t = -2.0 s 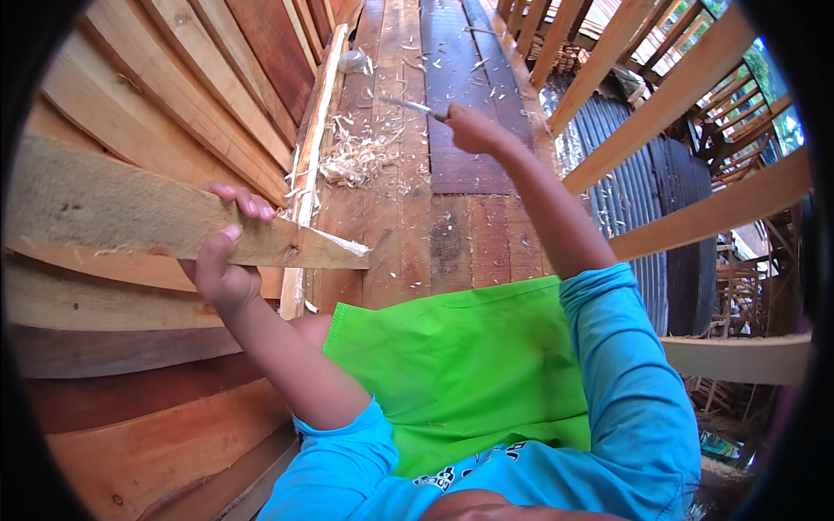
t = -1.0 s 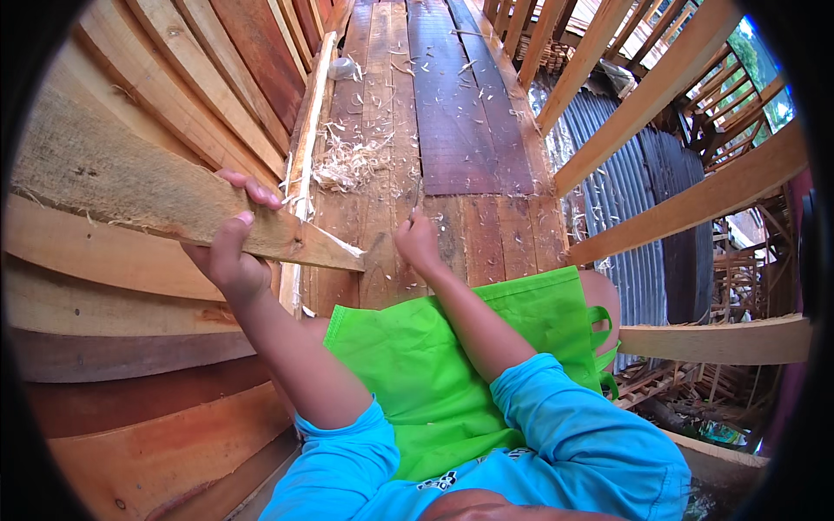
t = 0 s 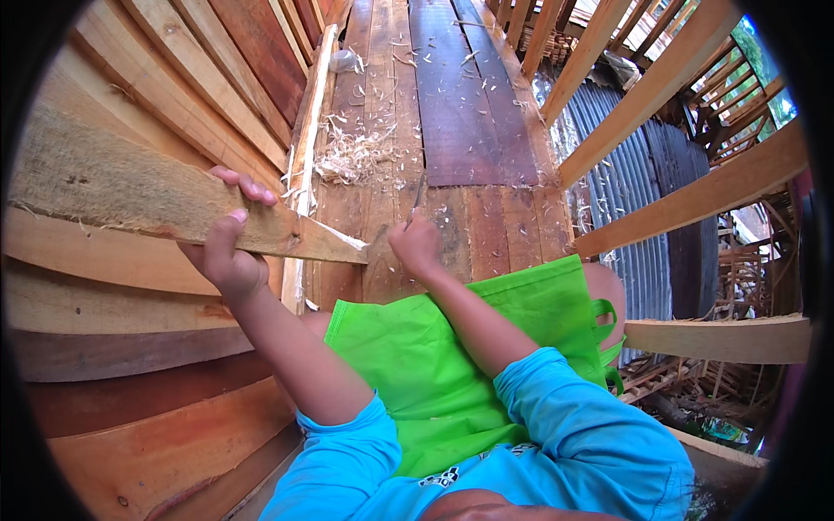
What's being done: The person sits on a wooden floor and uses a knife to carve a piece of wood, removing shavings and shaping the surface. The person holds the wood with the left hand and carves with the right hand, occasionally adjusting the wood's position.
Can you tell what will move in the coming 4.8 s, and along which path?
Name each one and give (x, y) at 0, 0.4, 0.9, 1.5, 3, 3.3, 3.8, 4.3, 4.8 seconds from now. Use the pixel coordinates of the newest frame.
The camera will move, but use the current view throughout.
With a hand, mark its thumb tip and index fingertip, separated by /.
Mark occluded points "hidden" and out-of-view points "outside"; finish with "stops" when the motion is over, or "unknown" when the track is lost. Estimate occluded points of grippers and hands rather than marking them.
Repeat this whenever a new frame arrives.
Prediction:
tapered wooden plank: (180, 204) (183, 205) (184, 207) (182, 211) (175, 208) (174, 209) (161, 213) (188, 186) (226, 193)
carving knife: (418, 199) (407, 210) (398, 212) (394, 212) (365, 184) (378, 172) (415, 180) (391, 190) (381, 212)
right hand: (401, 225)/(406, 220) (393, 229)/(398, 227) (386, 230)/(390, 234) (386, 223)/(391, 227) (372, 190)/(376, 190) (383, 191)/(391, 193) (424, 199)/(428, 210) (405, 207)/(403, 218) (384, 221)/(391, 244)

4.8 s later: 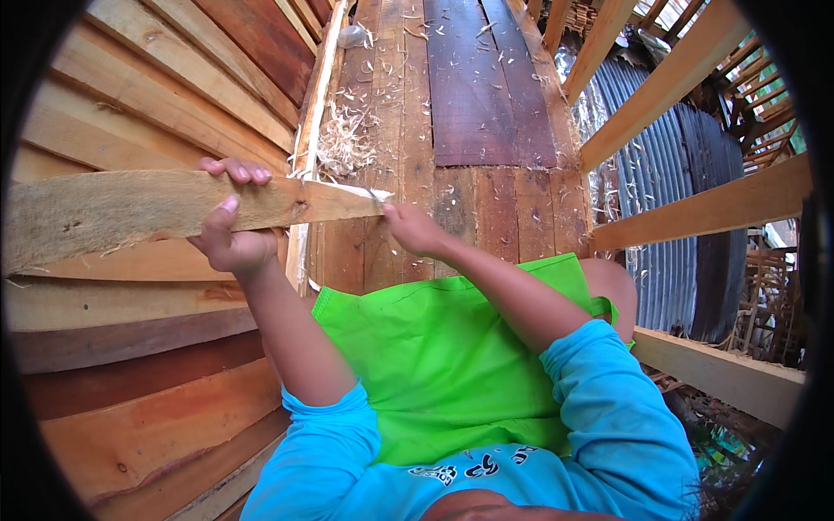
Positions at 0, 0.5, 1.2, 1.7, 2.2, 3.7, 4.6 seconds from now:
carving knife: (375, 198) (341, 205) (332, 208) (331, 201) (368, 199) stops
right hand: (378, 208)/(388, 230) (363, 207)/(376, 230) (358, 208)/(373, 232) (362, 209)/(371, 229) (367, 208)/(375, 228) (375, 213)/(382, 232) (374, 214)/(386, 233)

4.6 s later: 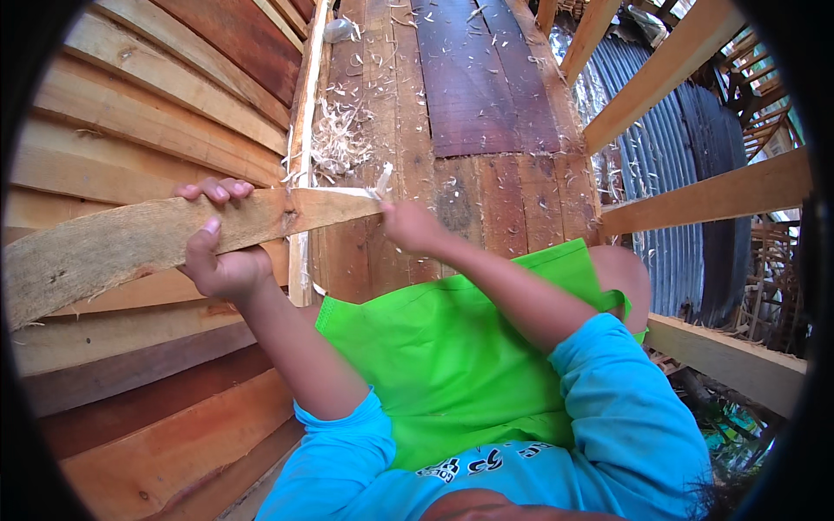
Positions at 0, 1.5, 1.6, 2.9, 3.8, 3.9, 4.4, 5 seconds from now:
carving knife: (375, 197) (361, 197) (375, 196) (354, 199) (370, 201) (362, 209) (384, 201) (358, 197)
right hand: (380, 209)/(394, 228) (386, 204)/(398, 220) (387, 206)/(397, 223) (366, 205)/(373, 220) (375, 211)/(385, 234) (376, 211)/(388, 233) (387, 213)/(396, 229) (380, 212)/(387, 228)

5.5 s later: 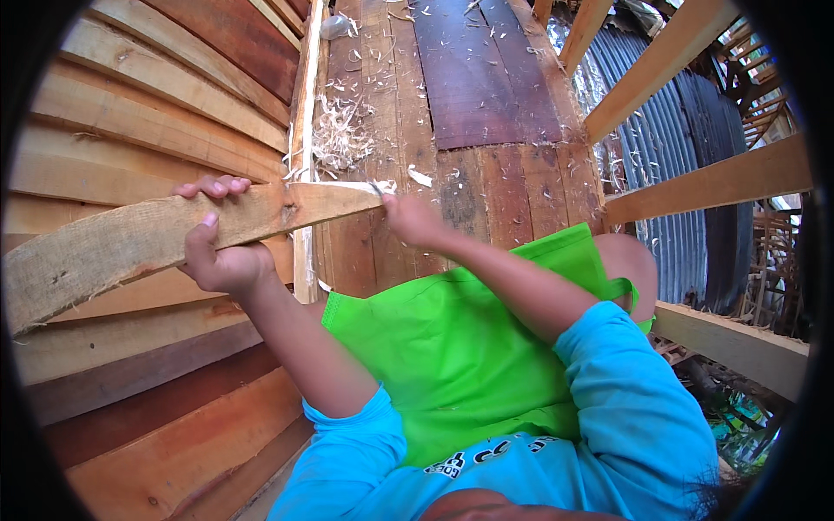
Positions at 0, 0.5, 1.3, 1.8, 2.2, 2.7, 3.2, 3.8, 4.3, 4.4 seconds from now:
tapered wooden plank: (189, 228) (198, 233) (201, 230) (201, 233) (202, 243) (198, 225) (195, 231) stops
carving knife: (377, 190) (383, 191) (398, 190) (395, 189) (381, 182) (379, 192) (382, 195) (363, 204) (381, 197) (381, 197)
left hand: (209, 224)/(192, 187) (222, 238)/(204, 190) (231, 240)/(213, 186) (224, 239)/(207, 185) (220, 251)/(202, 198) (208, 224)/(193, 182) (202, 228)/(189, 190) stops
right hand: (378, 201)/(388, 222) (384, 196)/(399, 215) (392, 195)/(403, 216) (395, 199)/(410, 217) (398, 194)/(412, 213) (381, 201)/(392, 221) (378, 208)/(390, 225) (374, 216)/(382, 224) (394, 206)/(406, 217) (393, 206)/(406, 217)

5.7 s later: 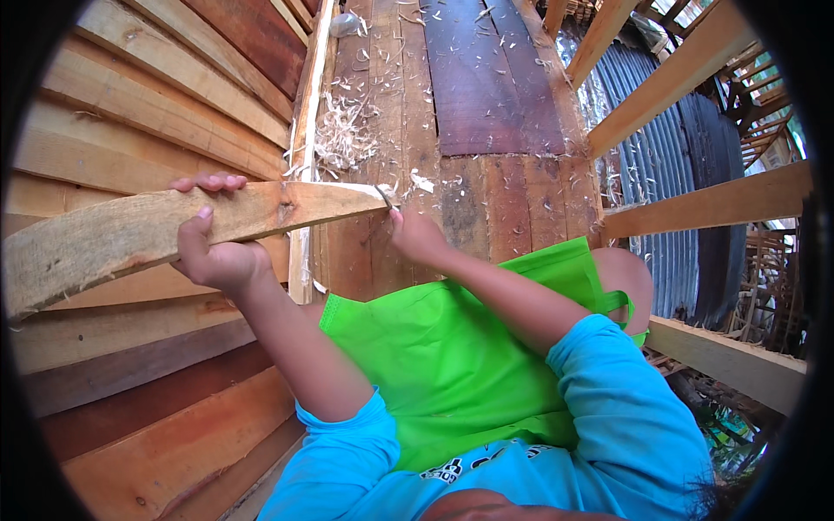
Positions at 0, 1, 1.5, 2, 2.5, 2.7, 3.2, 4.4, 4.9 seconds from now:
tapered wooden plank: (189, 223) (193, 231) (182, 240) (165, 232) (163, 231) (160, 232) (157, 234) (170, 228) (171, 248)
carving knife: (384, 198) (404, 147) (416, 153) (410, 146) (411, 136) (385, 112) (349, 90) (379, 204) (397, 197)
left hand: (204, 215)/(190, 180) (195, 231)/(181, 190) (190, 237)/(175, 196) (199, 224)/(182, 189) (198, 222)/(183, 187) (197, 222)/(181, 187) (198, 231)/(186, 187) (196, 194)/(183, 182) (235, 267)/(216, 196)
right hand: (387, 210)/(396, 221) (427, 168)/(437, 169) (428, 188)/(445, 189) (409, 182)/(435, 174) (420, 170)/(430, 167) (389, 150)/(403, 148) (359, 126)/(372, 138) (387, 208)/(399, 223) (404, 204)/(411, 217)

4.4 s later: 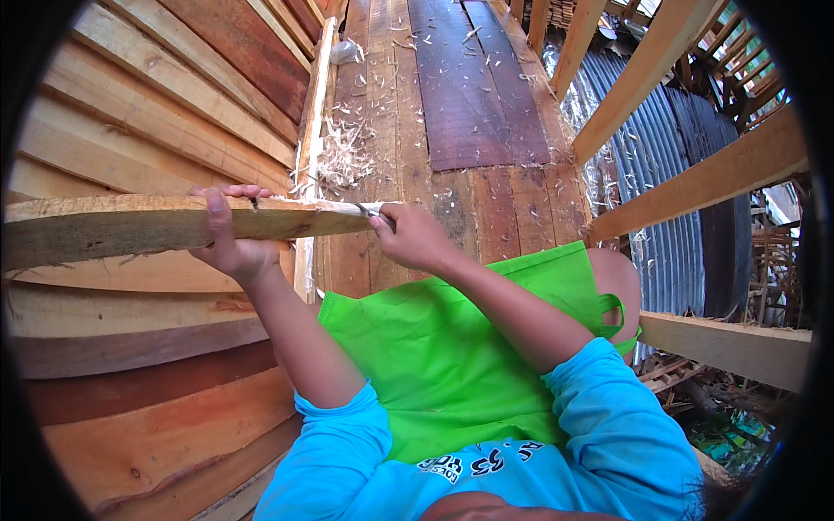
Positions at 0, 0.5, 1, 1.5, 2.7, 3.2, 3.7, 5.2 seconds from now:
tapered wooden plank: (189, 221) (191, 232) (191, 243) (187, 224) (208, 231) (210, 236) (215, 226) (205, 224)
carving knife: (374, 214) (391, 208) (368, 200) (373, 203) (363, 210) (357, 208) (392, 203) (408, 199)
left hand: (212, 194)/(202, 186) (241, 248)/(228, 196) (228, 231)/(170, 163) (219, 203)/(172, 177) (245, 205)/(220, 203) (229, 206)/(211, 206) (237, 192)/(217, 195) (235, 196)/(224, 198)
right hand: (380, 217)/(392, 232) (397, 214)/(405, 226) (383, 218)/(392, 224) (387, 218)/(393, 226) (379, 214)/(389, 232) (381, 212)/(393, 228) (398, 206)/(407, 224) (412, 208)/(418, 222)

